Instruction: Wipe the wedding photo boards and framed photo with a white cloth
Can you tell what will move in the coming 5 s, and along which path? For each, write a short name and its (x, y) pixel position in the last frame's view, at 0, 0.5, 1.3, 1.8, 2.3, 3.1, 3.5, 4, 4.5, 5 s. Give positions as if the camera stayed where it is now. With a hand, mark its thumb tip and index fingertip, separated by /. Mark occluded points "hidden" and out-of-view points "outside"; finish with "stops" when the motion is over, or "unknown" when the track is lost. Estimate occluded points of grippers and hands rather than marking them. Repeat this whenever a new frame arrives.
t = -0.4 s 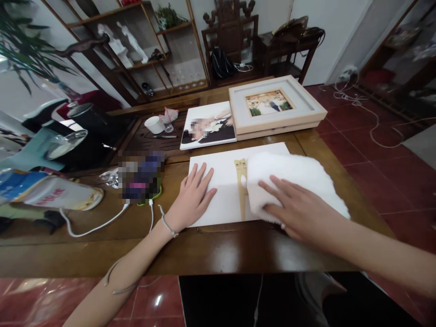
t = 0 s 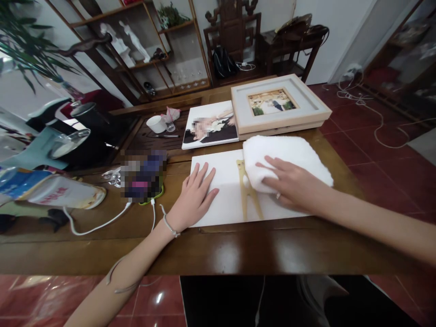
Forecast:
white cloth: (285, 163) (289, 181) (267, 187) (271, 177) (258, 184) (252, 185) (251, 174) (256, 172) (235, 198) (258, 164)
left hand: (216, 189)/(215, 170) (216, 190)/(215, 170) (217, 190)/(216, 170) (216, 190)/(215, 170) (214, 188)/(216, 170) (212, 188)/(215, 170) (212, 188)/(215, 170) (212, 188)/(214, 170) (199, 175)/(202, 158) (212, 185)/(215, 171)
right hand: (277, 189)/(263, 182) (280, 208)/(259, 197) (265, 221)/(249, 214) (260, 209)/(245, 200) (258, 217)/(243, 210) (251, 217)/(236, 208) (240, 208)/(229, 200) (248, 205)/(233, 195) (227, 234)/(217, 230) (251, 183)/(239, 180)

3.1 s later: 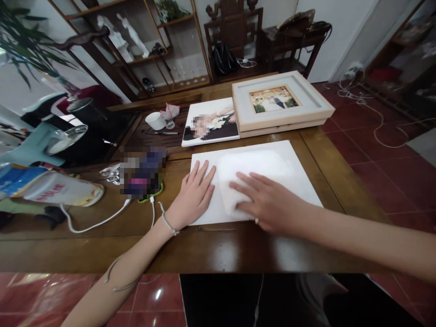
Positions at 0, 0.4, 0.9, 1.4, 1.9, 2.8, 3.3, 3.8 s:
white cloth: (253, 183) (253, 172) (257, 171) (236, 197) (260, 162) (281, 147) (296, 184) (293, 156)
left hand: (213, 186)/(216, 168) (213, 186)/(215, 168) (212, 186)/(215, 168) (200, 173)/(202, 156) (212, 183)/(216, 169) stops
right hand: (252, 216)/(237, 207) (241, 207)/(229, 198) (249, 203)/(234, 193) (228, 232)/(218, 228) (253, 182)/(241, 178) (280, 161)/(268, 162) (288, 211)/(267, 200) (285, 178)/(270, 175)

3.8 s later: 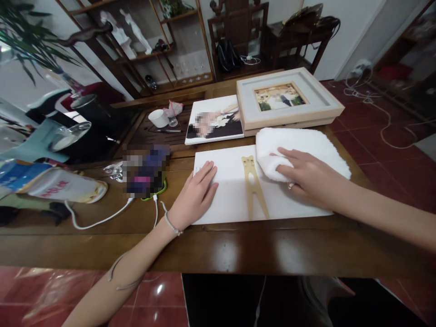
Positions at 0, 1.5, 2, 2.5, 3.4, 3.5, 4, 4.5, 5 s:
white cloth: (300, 155) (295, 170) (289, 148) (301, 182) (310, 168) (316, 183) (295, 165) (301, 180) (295, 172)
right hand: (291, 179)/(275, 174) (287, 201)/(272, 195) (291, 173)/(277, 172) (305, 217)/(290, 218) (308, 198)/(299, 200) (316, 218)/(304, 220) (292, 194)/(279, 192) (297, 213)/(280, 209) (289, 203)/(273, 197)

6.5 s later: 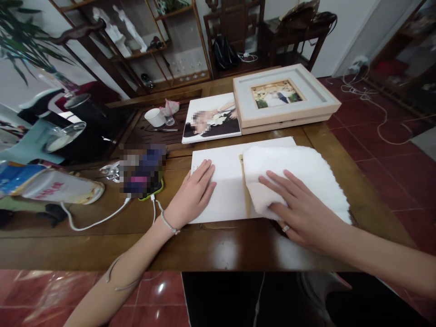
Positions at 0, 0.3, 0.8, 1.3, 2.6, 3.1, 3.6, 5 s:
white cloth: (296, 183) (293, 183) (289, 183) (273, 179) (267, 193) (263, 177) (261, 198) (262, 221)
left hand: (214, 184)/(219, 167) (214, 183)/(218, 167) (214, 184)/(218, 167) (214, 184)/(217, 167) (214, 184)/(216, 167) (214, 184)/(216, 167) (212, 185)/(216, 168) (206, 187)/(217, 167)
right hand: (281, 219)/(269, 212) (283, 219)/(267, 210) (278, 220)/(262, 210) (271, 213)/(254, 206) (263, 228)/(253, 225) (262, 211)/(245, 202) (255, 234)/(246, 227) (250, 255)/(251, 254)

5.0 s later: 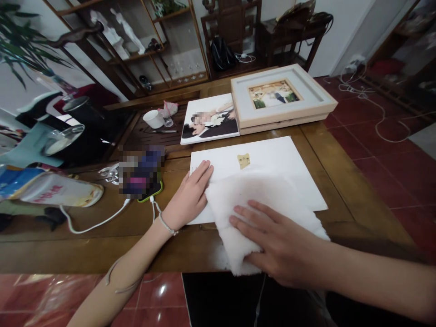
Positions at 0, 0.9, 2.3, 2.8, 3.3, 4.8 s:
white cloth: (262, 221) (259, 190) (227, 149) (285, 142) (296, 187) (299, 169)
left hand: (206, 188)/(216, 167) (213, 185)/(217, 168) stops
right hand: (251, 256)/(252, 254) (256, 226)/(241, 217) (218, 167)/(213, 169) (282, 156)/(281, 161) (295, 224)/(282, 222) (293, 200)/(283, 199)

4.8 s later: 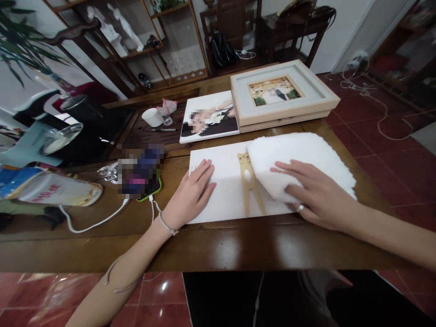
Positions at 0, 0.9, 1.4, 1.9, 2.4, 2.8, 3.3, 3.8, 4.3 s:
white cloth: (300, 167) (288, 161) (292, 181) (286, 155) (290, 190) (283, 166) (287, 183) (288, 155) (272, 195)
right hand: (293, 198)/(283, 198) (278, 190)/(268, 183) (287, 211)/(273, 207) (277, 180)/(270, 177) (286, 226)/(274, 222) (276, 196)/(263, 190) (282, 217)/(268, 211) (281, 179)/(272, 178) (273, 232)/(259, 228)

